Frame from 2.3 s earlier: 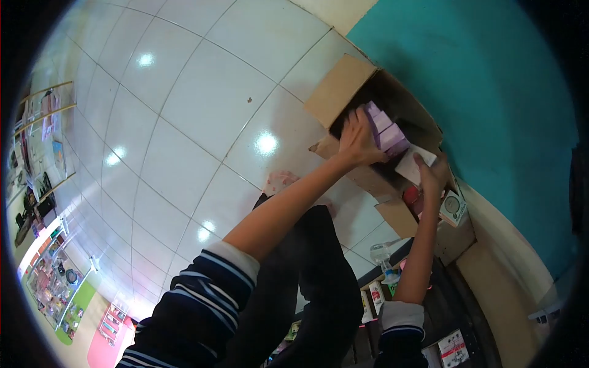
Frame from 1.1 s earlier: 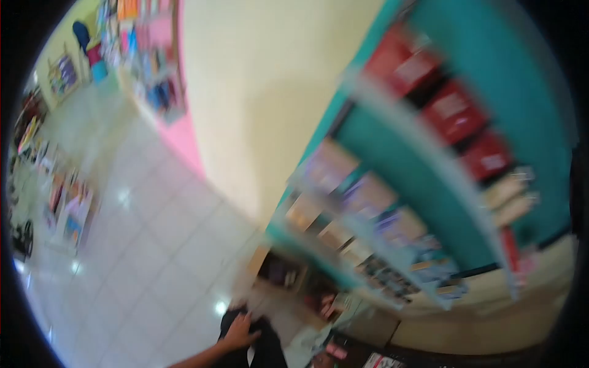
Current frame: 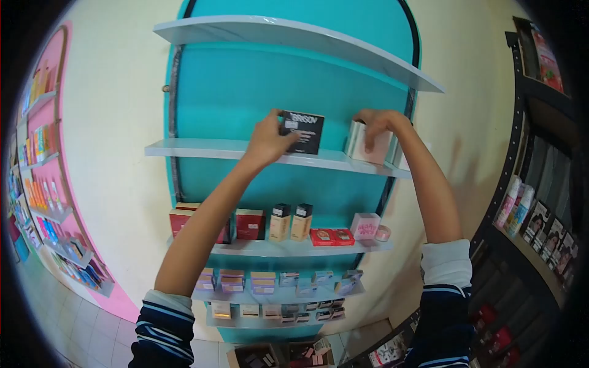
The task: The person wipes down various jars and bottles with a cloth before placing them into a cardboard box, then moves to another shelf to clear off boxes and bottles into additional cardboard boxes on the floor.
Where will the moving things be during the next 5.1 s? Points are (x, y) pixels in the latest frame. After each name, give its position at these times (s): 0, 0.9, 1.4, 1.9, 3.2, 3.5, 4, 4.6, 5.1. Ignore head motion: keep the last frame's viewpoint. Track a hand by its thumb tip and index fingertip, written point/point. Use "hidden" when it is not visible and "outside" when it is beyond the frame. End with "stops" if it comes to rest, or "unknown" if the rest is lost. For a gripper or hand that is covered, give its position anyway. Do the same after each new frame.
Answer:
black Brisov box: (302, 132) (280, 363) (256, 357) (257, 358) hidden hidden hidden hidden hidden
pale pink flat boxes: (368, 143) outside (259, 359) stops
white and pink square box: (398, 153) (398, 153) (398, 153) (398, 153) (398, 153) (398, 153) (404, 147) (258, 332) (256, 361)
left hand: (298, 135)/(284, 116) (279, 364)/(276, 357) (256, 359)/(255, 353) (256, 363)/(254, 357) outside (389, 365)/(373, 367) (258, 358)/outside outside outside
right hand: (374, 151)/(357, 124) outside/(301, 365) (266, 358)/(274, 359) (270, 366)/(277, 363) (336, 319)/(337, 311) (396, 219)/(400, 202) (415, 141)/(405, 118) (282, 346)/(282, 329) (258, 364)/(264, 360)

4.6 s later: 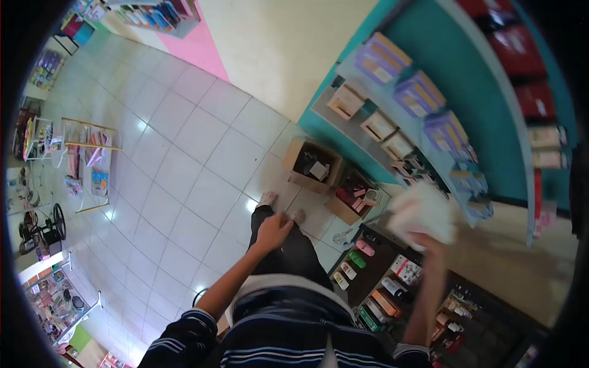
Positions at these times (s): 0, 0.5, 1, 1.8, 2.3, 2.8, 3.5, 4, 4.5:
white and pink square box: (421, 213) (316, 170) (302, 162) hidden hidden hidden hidden hidden hidden
red and gold OMG boxes: outside outside outside outside outside outside outside (310, 124) (314, 173)
bunch of red OMG boxes: (521, 51) (521, 51) (521, 51) (521, 51) (521, 51) (517, 41) (550, 119) (479, 261) (338, 196)
left hand: (292, 225)/(287, 222) (270, 250)/(265, 230) (272, 238)/(271, 226) (267, 226)/(256, 209) unknown
right hand: (416, 242)/(429, 215) (318, 176)/(325, 174) (304, 167)/(308, 158) (321, 218)/(328, 209) unknown

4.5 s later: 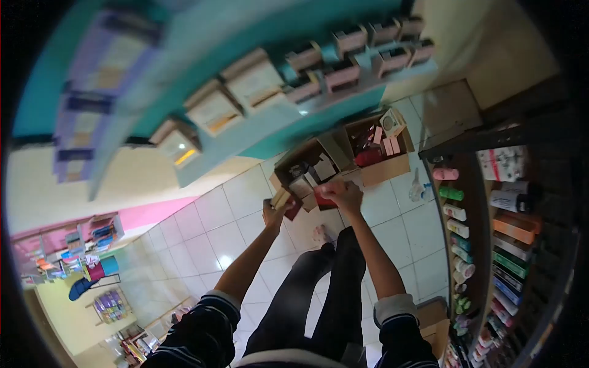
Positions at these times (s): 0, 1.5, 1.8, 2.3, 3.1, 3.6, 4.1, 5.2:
beige foundation box with black top: hidden hidden hidden hidden hidden hidden (119, 366) (363, 147)
beige foundation box with black top: hidden hidden hidden hidden hidden hidden (123, 327) (360, 141)
left hand: (292, 204)/(276, 200) (299, 321)/(292, 294) unknown
right hand: (322, 194)/(333, 188) (387, 290)/(395, 279) (448, 229)/(469, 164) unknown

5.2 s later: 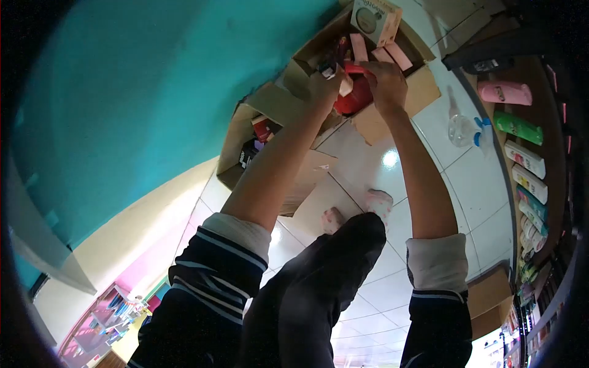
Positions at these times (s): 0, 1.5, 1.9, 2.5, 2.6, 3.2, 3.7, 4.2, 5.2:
pink box with pink lettering: hidden hidden hidden hidden hidden (387, 131) (373, 79) stops
small round pink jar: hidden hidden hidden hidden hidden (386, 131) (359, 73) hidden hidden
left hand: (349, 71)/(330, 71) outside unknown

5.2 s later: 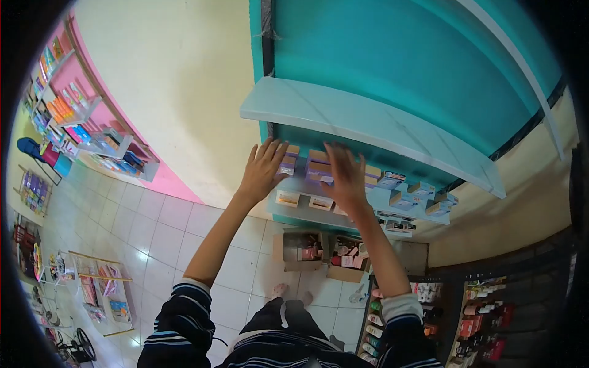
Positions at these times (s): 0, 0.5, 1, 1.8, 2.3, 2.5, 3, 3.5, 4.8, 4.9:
purple and tan boxes: (287, 160) (285, 163) (252, 202) (288, 238) hidden hidden hidden hidden hidden hidden
bunch of purple and tan boxes: (319, 167) (347, 197) (349, 189) (302, 240) (300, 241) (300, 241) hidden hidden hidden hidden
bunch of light blue boxes: (396, 189) (396, 189) (396, 189) (396, 189) (396, 189) (396, 189) (396, 189) (396, 189) (382, 205) (368, 222)
left hand: (284, 173)/(286, 144) (282, 174)/(282, 152) (255, 213)/(241, 198) (292, 242)/(292, 234) (276, 293)/(270, 286) (269, 327)/(259, 323) (290, 279)/(282, 264) (406, 205)/(409, 184) (384, 216)/(380, 204) (369, 232)/(366, 220)
right hand: (327, 176)/(332, 149) (348, 209)/(347, 191) (352, 211)/(354, 189) (306, 245)/(305, 237) (307, 265)/(307, 253) (321, 301)/(323, 290) (364, 281)/(370, 268) (440, 218)/(449, 189) (427, 212)/(441, 199) (426, 211)/(440, 199)

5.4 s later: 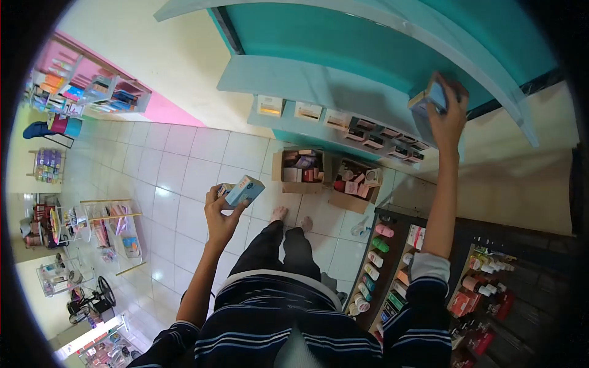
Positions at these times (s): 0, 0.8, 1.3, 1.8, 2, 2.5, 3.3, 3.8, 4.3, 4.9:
bunch of light blue boxes: (240, 191) (258, 189) (424, 87) (428, 153) (369, 200) (307, 173) (322, 165) (297, 165) stops
bunch of light blue boxes: (430, 99) (429, 95) (456, 103) (452, 158) (389, 202) (321, 186) (325, 180) (315, 168) (315, 168) hidden
left hand: (246, 203)/(238, 194) (260, 202)/(254, 192) (416, 92)/(426, 90) (422, 159)/(420, 149) (367, 206)/(368, 189) (308, 168)/(309, 171) (322, 163)/(323, 163) (294, 171)/(291, 160) (274, 210)/(272, 187) (279, 107)/(259, 94)
right hand: (437, 103)/(445, 77) (428, 105)/(434, 72) (439, 105)/(462, 87) (435, 160)/(448, 154) (375, 204)/(388, 198) (315, 185)/(320, 182) (323, 180)/(326, 178) (314, 195)/(323, 194) (321, 228)/(328, 223) (309, 104)/(309, 93)

